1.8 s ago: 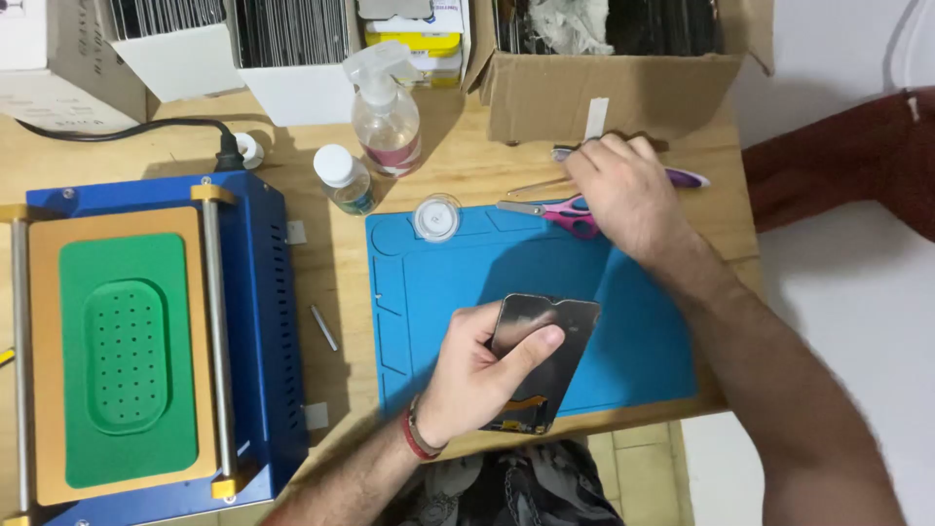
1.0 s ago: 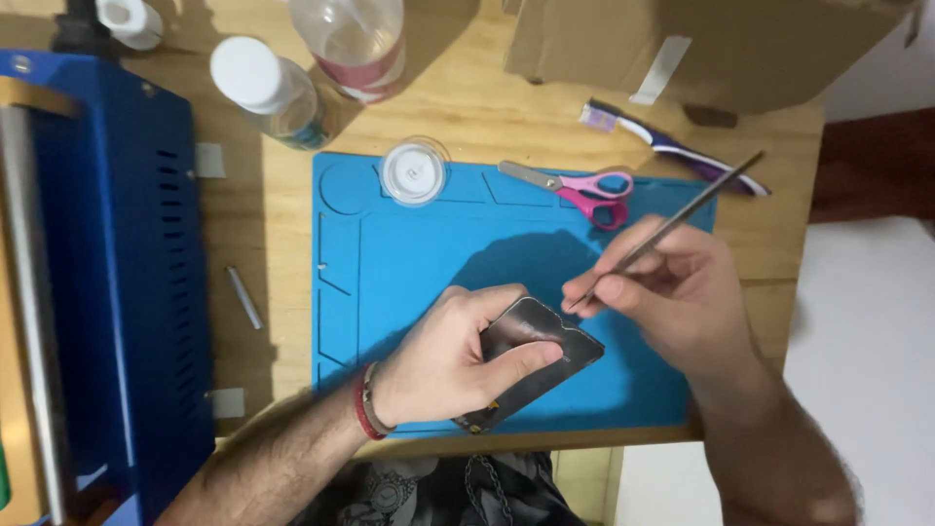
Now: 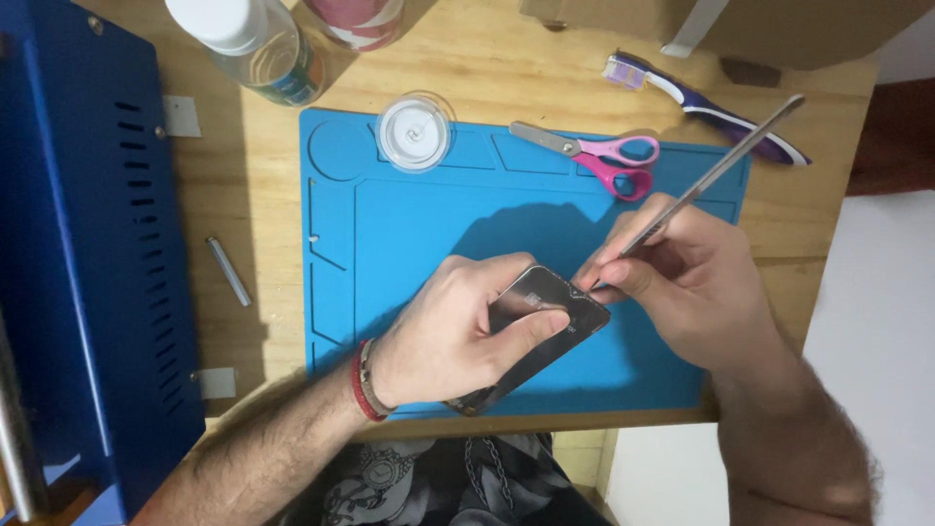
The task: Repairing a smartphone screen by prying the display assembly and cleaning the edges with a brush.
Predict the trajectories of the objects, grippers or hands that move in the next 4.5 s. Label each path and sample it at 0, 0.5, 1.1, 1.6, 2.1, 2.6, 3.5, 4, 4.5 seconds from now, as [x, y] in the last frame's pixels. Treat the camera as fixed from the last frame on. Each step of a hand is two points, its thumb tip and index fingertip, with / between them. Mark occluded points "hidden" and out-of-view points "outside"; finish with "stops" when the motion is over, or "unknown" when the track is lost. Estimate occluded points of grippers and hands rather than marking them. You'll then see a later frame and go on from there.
long metal scalpel pry tool: [692, 193] [710, 203] [711, 213] [709, 208] [710, 213] [705, 208] [715, 218] [703, 212] [698, 210]
left hand: [566, 316]/[522, 319] [565, 315]/[506, 317] [561, 315]/[511, 318] [560, 314]/[506, 316] [560, 317]/[510, 318] [557, 315]/[498, 316] [558, 318]/[506, 321] [559, 317]/[528, 319] [560, 316]/[534, 317]
right hand: [601, 266]/[600, 267] [606, 264]/[613, 278] [598, 272]/[607, 272] [599, 265]/[609, 267] [595, 268]/[603, 273] [605, 267]/[614, 272] [599, 274]/[596, 281] [609, 273]/[608, 285] [607, 276]/[608, 279]

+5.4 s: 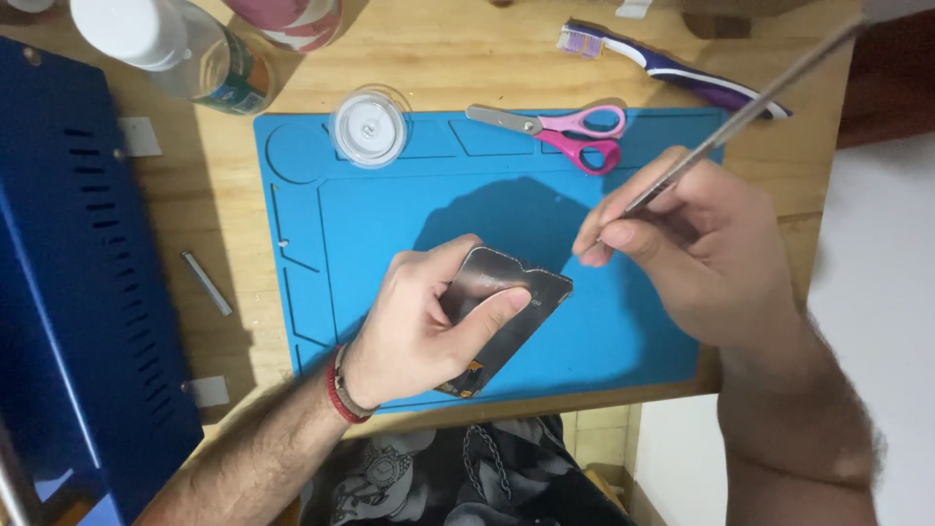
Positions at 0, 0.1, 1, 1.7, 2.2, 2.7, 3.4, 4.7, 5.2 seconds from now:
smartphone display assembly with orange flex cable: [501, 324] [501, 324] [502, 324] [497, 320] [502, 320] [511, 333] stops
long metal scalpel pry tool: [713, 143] [702, 147] [689, 172] [691, 172] [673, 176] [722, 155] [729, 257] [734, 207] [721, 248]
left hand: [526, 293]/[463, 305] [525, 292]/[490, 302] [527, 297]/[513, 297] [522, 289]/[480, 300] [524, 292]/[483, 303] [521, 316]/[518, 305] [530, 345]/[525, 334] stops
right hand: [607, 221]/[606, 221] [602, 228]/[606, 229] [572, 245]/[571, 253] [579, 249]/[580, 257] [574, 255]/[583, 270] [615, 241]/[617, 241] [606, 321]/[609, 299] [633, 274]/[626, 266] [590, 307]/[579, 311]

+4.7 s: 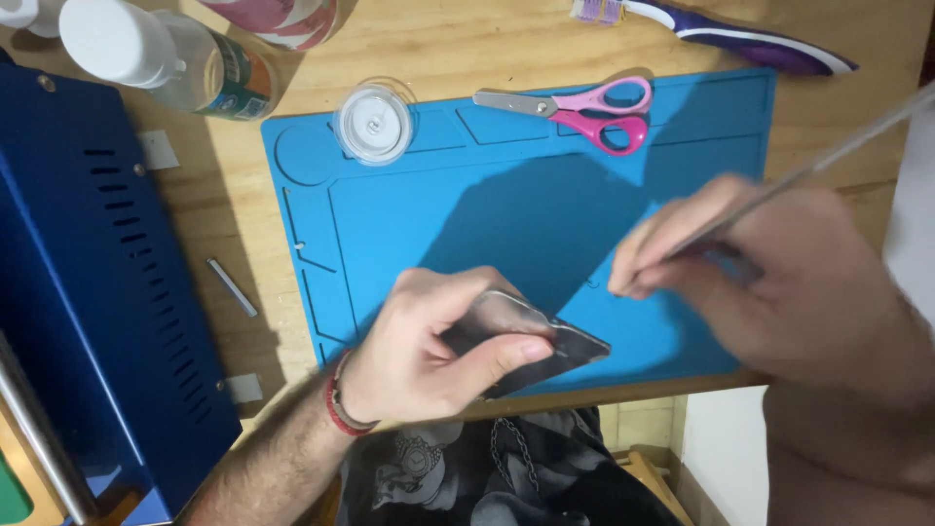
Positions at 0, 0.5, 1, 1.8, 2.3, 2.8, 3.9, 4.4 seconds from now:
smartphone display assembly with orange flex cable: [529, 342] [526, 340] [492, 316] [492, 293] [492, 294] [491, 292] [483, 300] [484, 296]
long metal scalpel pry tool: [774, 190] [755, 242] [695, 225] [739, 162] [743, 160] [738, 159] [723, 142] [693, 165]
left hand: [544, 346]/[538, 333] [549, 348]/[537, 337] [512, 302]/[488, 305] [527, 259]/[503, 222] [527, 257]/[502, 229] [526, 253]/[502, 220] [514, 242]/[502, 183] [513, 239]/[502, 183]
right hand: [655, 270]/[648, 259] [605, 310]/[595, 313] [612, 283]/[609, 308] [587, 209]/[609, 200] [592, 198]/[615, 194] [584, 201]/[608, 198] [585, 189]/[601, 195] [559, 224]/[572, 230]

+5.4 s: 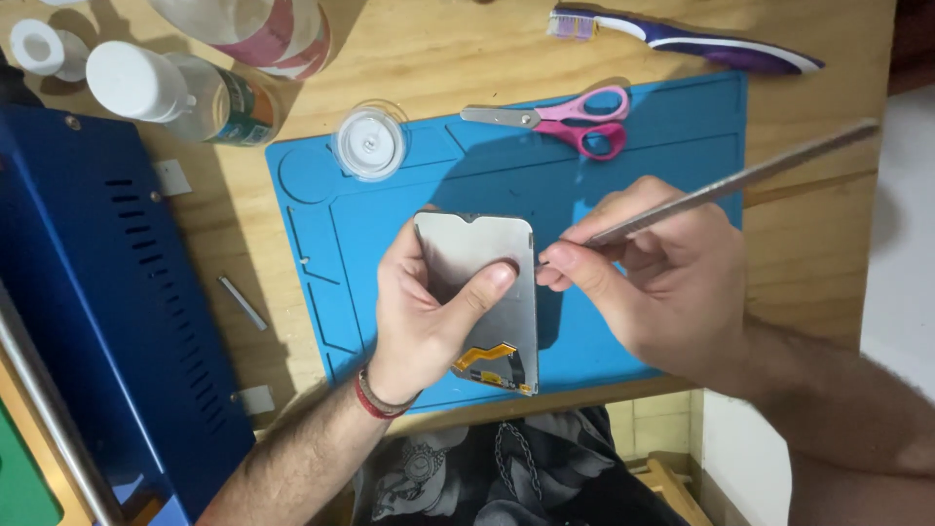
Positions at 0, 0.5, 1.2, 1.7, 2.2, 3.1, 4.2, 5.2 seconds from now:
smartphone display assembly with orange flex cable: [485, 300] [480, 299] [470, 288] [459, 279] [452, 278] [495, 245] [430, 216] [436, 219]
long metal scalpel pry tool: [704, 196] [696, 209] [679, 212] [633, 206] [624, 197] [715, 142] [632, 216] [684, 244]
left hand: [507, 270]/[477, 239] [496, 264]/[467, 233] [486, 248]/[455, 220] [470, 233]/[443, 207] [463, 227]/[433, 191] [494, 263]/[471, 234] [437, 243]/[401, 215] [445, 246]/[412, 216]
right hand: [551, 253]/[568, 244] [542, 263]/[565, 255] [531, 262]/[547, 260] [521, 279]/[534, 282] [520, 268]/[535, 262] [585, 189]/[605, 192] [530, 300]/[548, 288] [609, 272]/[603, 261]

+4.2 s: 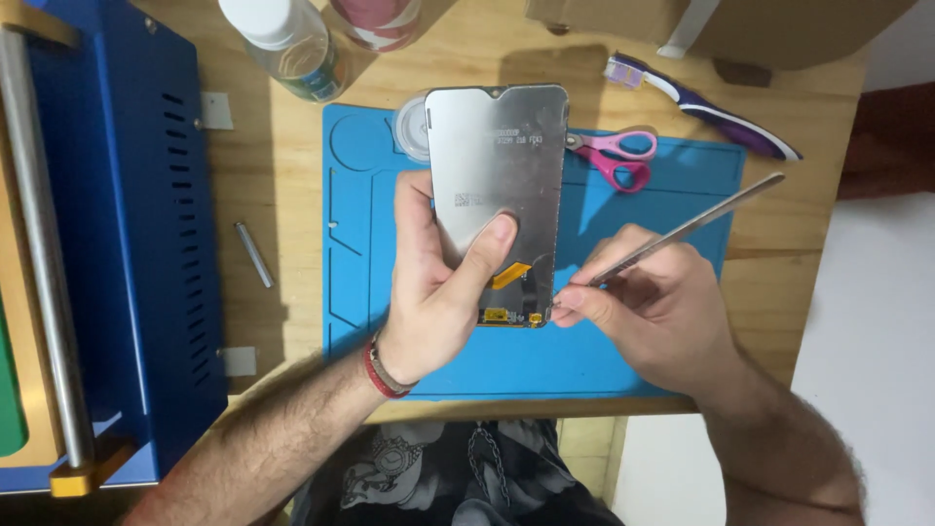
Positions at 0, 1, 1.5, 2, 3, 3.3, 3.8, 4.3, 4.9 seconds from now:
smartphone display assembly with orange flex cable: [497, 202] [500, 206] [512, 218] [473, 193] [534, 319] [531, 313] [534, 314] [530, 314] [515, 299]
long metal scalpel pry tool: [669, 238] [741, 258] [772, 195] [760, 178] [771, 184] [730, 222] [748, 226] [740, 225] [711, 225]
left hand: [501, 227]/[465, 196] [505, 232]/[475, 199] [509, 230]/[491, 202] [450, 206]/[442, 183] [572, 290]/[546, 237] [559, 270]/[514, 267] [562, 276]/[515, 276] [558, 270]/[515, 269] [540, 246]/[511, 239]
right hand: [561, 299]/[579, 291] [671, 273]/[659, 266] [643, 224]/[644, 227] [654, 239]/[644, 238] [691, 216]/[672, 219] [617, 239]/[620, 241] [636, 243]/[643, 241] [617, 239]/[634, 242] [586, 255]/[607, 250]

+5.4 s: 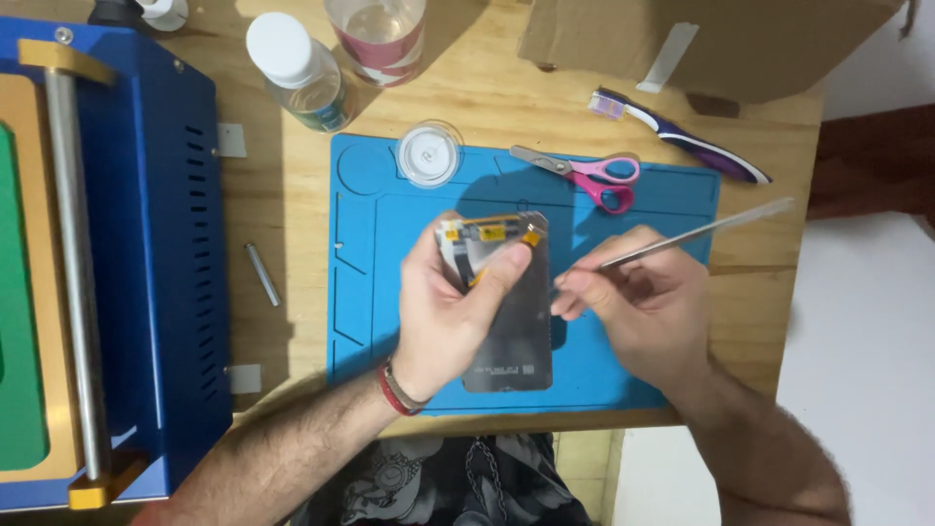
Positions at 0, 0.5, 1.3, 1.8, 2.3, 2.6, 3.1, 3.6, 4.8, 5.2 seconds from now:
smartphone display assembly with orange flex cable: [504, 302] [472, 273] [524, 296] [474, 248] [464, 239] [443, 225] [470, 248] [452, 236] [435, 226] [433, 223]
long metal scalpel pry tool: [673, 241] [627, 259] [709, 221] [640, 252] [641, 264] [610, 277] [683, 224] [619, 239] [597, 255] [573, 283]
left hand: [519, 250]/[491, 251] [474, 218]/[455, 218] [551, 283]/[526, 239] [492, 229]/[451, 189] [484, 221]/[436, 173] [463, 206]/[402, 152] [501, 248]/[448, 202] [482, 231]/[427, 183] [459, 205]/[412, 177] [453, 201]/[401, 172]
right hand: [564, 280]/[582, 273] [542, 309]/[550, 317] [605, 238]/[617, 243] [551, 302]/[559, 304] [548, 310]/[559, 311] [524, 339]/[533, 344] [602, 269]/[622, 263] [569, 268]/[562, 280] [547, 294]/[558, 288] [525, 317]/[548, 322]

